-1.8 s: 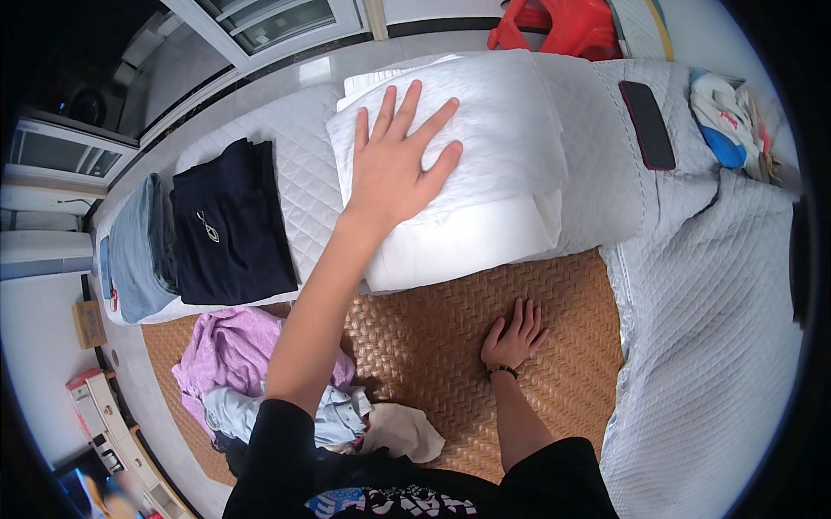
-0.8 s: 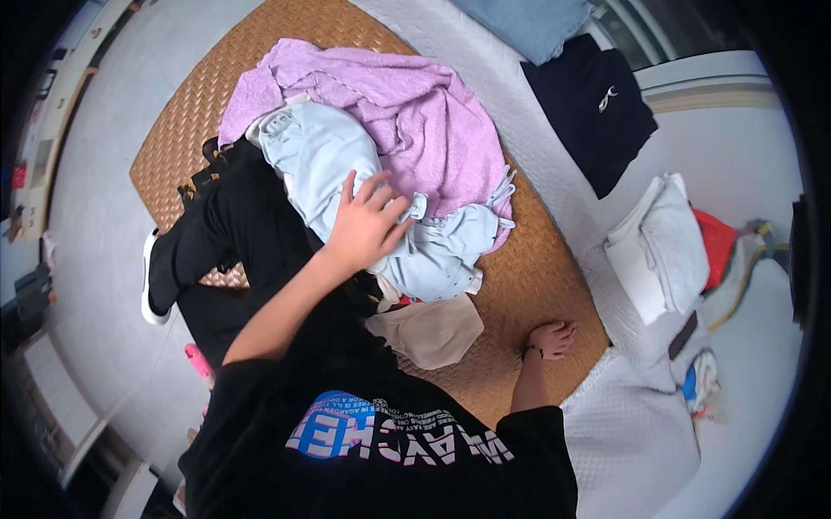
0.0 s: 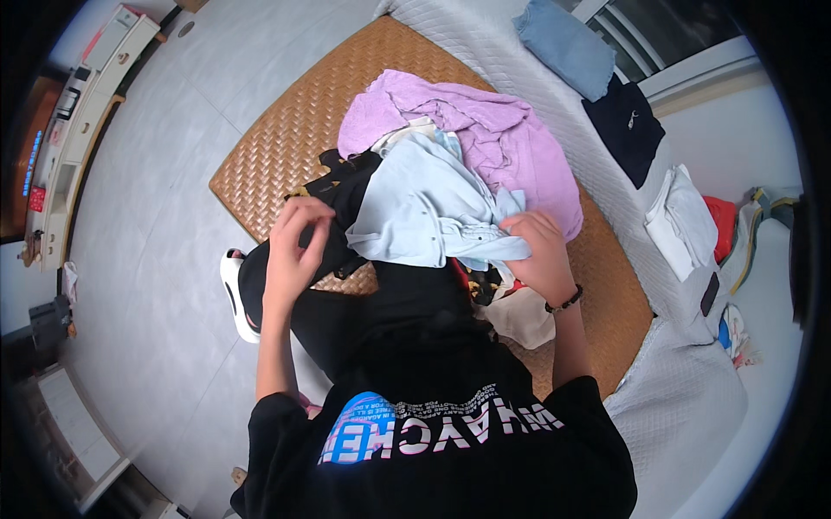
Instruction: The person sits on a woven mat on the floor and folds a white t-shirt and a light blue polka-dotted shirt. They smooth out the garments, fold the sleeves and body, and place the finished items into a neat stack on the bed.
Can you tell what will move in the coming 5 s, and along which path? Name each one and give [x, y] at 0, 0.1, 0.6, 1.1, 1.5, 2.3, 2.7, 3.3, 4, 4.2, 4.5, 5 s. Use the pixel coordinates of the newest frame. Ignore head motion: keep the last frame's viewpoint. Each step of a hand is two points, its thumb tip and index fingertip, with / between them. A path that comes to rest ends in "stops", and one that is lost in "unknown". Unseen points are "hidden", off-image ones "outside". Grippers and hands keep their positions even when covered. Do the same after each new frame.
light blue polka-dot shirt: [428, 208] [434, 212] [439, 213] [442, 214] [491, 73] [407, 163] [403, 174] [405, 172] [405, 173] [402, 184] [453, 232] [479, 235]
left hand: [337, 226]/[339, 211] [380, 238]/[376, 213] [440, 259]/[432, 221] [339, 197]/[351, 185] outside [270, 263]/[282, 238] [403, 275]/[407, 267] [480, 266]/[473, 245] [441, 237]/[443, 233] [510, 287]/[510, 272] [632, 395]/[653, 370] [614, 471]/[629, 454]
right hand: [500, 247]/[511, 235] [503, 251]/[514, 235] [512, 273]/[517, 251] [548, 254]/[549, 235] [651, 79]/[658, 64] [474, 275]/[470, 260] [472, 270]/[483, 247] [486, 251]/[483, 249] [503, 255]/[506, 250] [475, 225]/[470, 208] [474, 202]/[462, 184] [515, 196]/[503, 173]

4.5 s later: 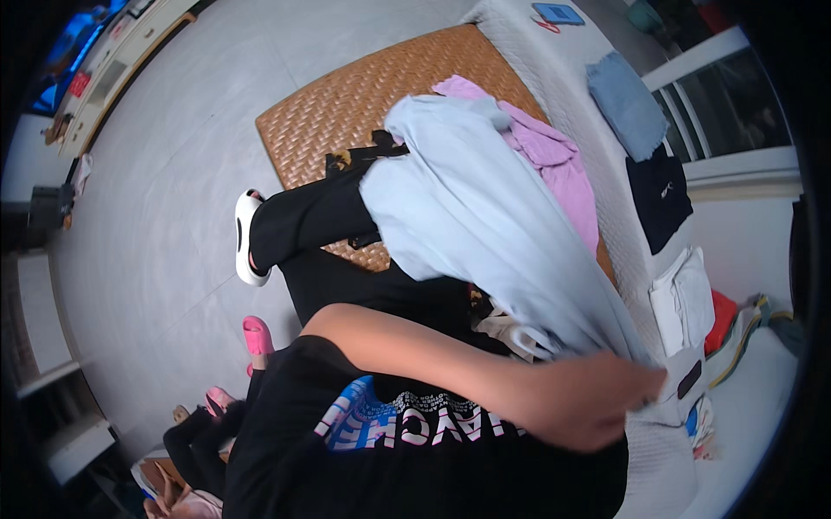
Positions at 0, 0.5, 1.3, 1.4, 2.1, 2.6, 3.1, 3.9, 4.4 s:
light blue polka-dot shirt: [487, 221] [511, 232] [440, 223] [453, 237] [484, 236] [465, 208] [438, 207] [427, 209] hidden
left hand: [613, 423]/[637, 403] [585, 492]/[604, 476] [371, 79]/[360, 82] [377, 84]/[367, 84] [422, 283]/[435, 258] [373, 195]/[388, 167] [401, 192]/[401, 154] [348, 244]/[348, 227] unknown
right hand: [504, 211]/[499, 191] [543, 218]/[538, 194] [507, 335]/[502, 311] [534, 376]/[528, 354] [622, 272]/[618, 212] [554, 163]/[559, 165] [481, 201]/[487, 184] [495, 223]/[491, 203] [693, 35]/[682, 16]

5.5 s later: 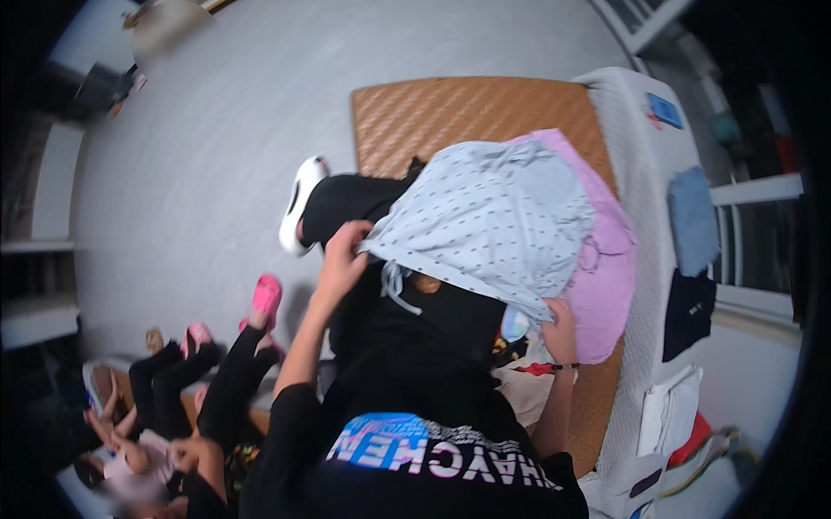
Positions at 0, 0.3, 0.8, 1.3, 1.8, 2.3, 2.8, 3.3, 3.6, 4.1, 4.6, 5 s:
light blue polka-dot shirt: [480, 227] [480, 224] [488, 229] [488, 234] [502, 234] [485, 240] [472, 258] [479, 249] [518, 109] [626, 54] [551, 218] [473, 289]
left hand: [362, 250]/[370, 229] [360, 235]/[365, 224] [375, 250]/[383, 227] [369, 264]/[378, 236] [486, 264]/[492, 252] [463, 289]/[465, 280] [465, 235]/[452, 217] [435, 204]/[444, 189] outside outside [576, 81]/[571, 70] [599, 282]/[620, 254]
right hand: [544, 322]/[541, 303] [536, 329]/[531, 306] [519, 330]/[519, 307] [512, 346]/[519, 335] [458, 364]/[460, 332] [500, 216]/[505, 210] [482, 240]/[484, 236] [548, 163]/[547, 153] [710, 61]/[705, 52] [724, 127]/[708, 98] [711, 184]/[705, 171] [478, 227]/[452, 223]

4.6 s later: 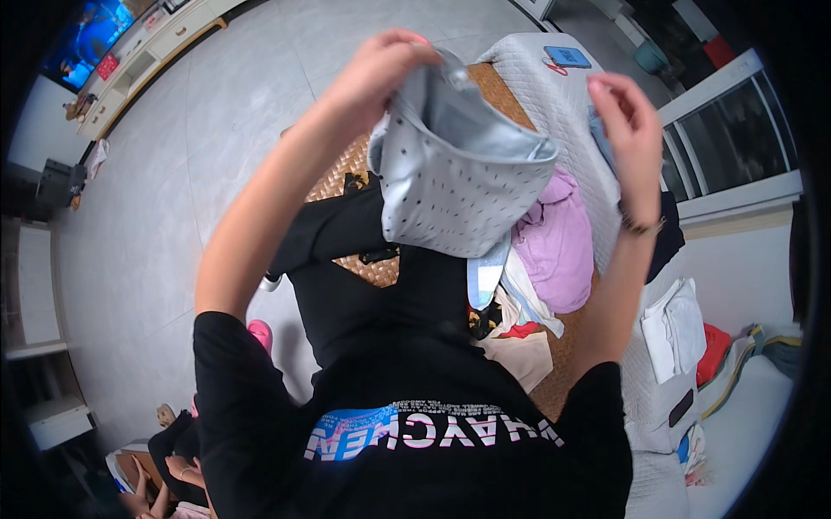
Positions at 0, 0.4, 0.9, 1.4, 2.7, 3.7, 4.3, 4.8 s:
light blue polka-dot shirt: [454, 175] [409, 259] [441, 211] [388, 211] [436, 208] [409, 220] [414, 227] [447, 248]
left hand: [434, 55]/[431, 49] [507, 209]/[520, 179] [356, 235]/[341, 203] [263, 188]/[265, 183] [390, 222]/[401, 225] [384, 192]/[401, 177] [437, 255]/[436, 221] [448, 312]/[464, 295]
right hand: [593, 87]/[587, 80] [405, 210]/[384, 214] [413, 183]/[368, 197] [393, 286]/[380, 277] [355, 285]/[349, 275] [460, 254]/[463, 250] [476, 229]/[477, 218] [627, 238]/[617, 234]

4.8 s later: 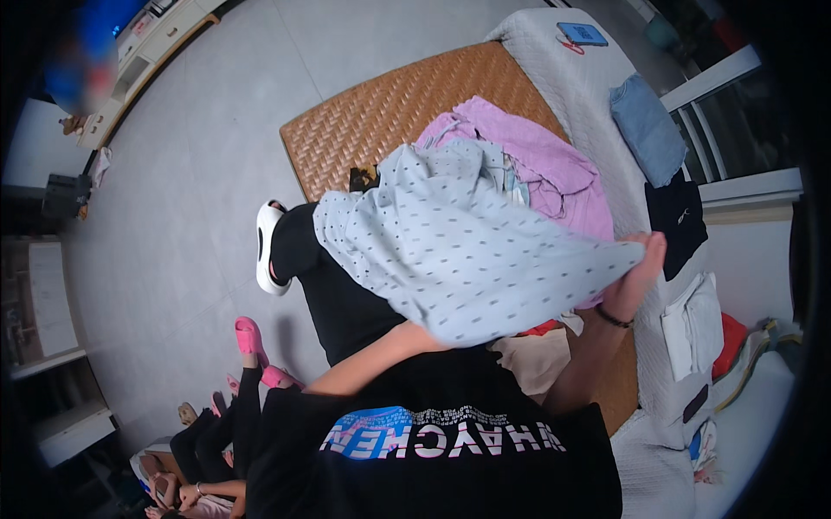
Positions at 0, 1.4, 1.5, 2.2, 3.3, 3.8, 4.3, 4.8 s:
light blue polka-dot shirt: [461, 253] [469, 214] [470, 214] [512, 194] [585, 150] [577, 78] [572, 72] [428, 123]
left hand: [463, 318]/[480, 301] [460, 242]/[453, 237] [467, 240]/[457, 230] [398, 103]/[433, 84] [625, 11]/[625, 21] outside unknown
right hand: [654, 243]/[643, 238] [500, 245]/[504, 240] [495, 265]/[504, 244] [646, 147]/[647, 127] unknown

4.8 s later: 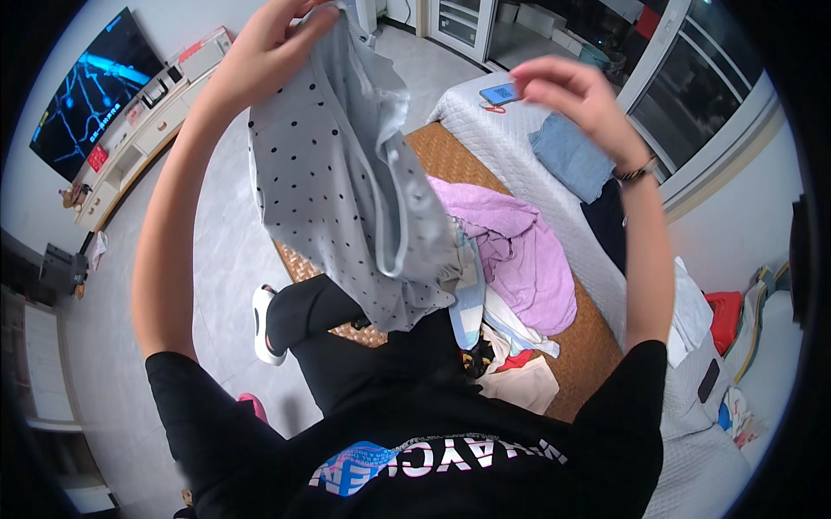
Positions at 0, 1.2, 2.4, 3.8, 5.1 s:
light blue polka-dot shirt: [351, 188] [406, 139] [515, 137] [472, 266] [473, 257]
left hand: [331, 12]/[330, 12] outside outside outside [407, 308]/[405, 301]
right hand: [529, 92]/[509, 77] [559, 36]/[536, 42] [688, 68]/[655, 44] unknown

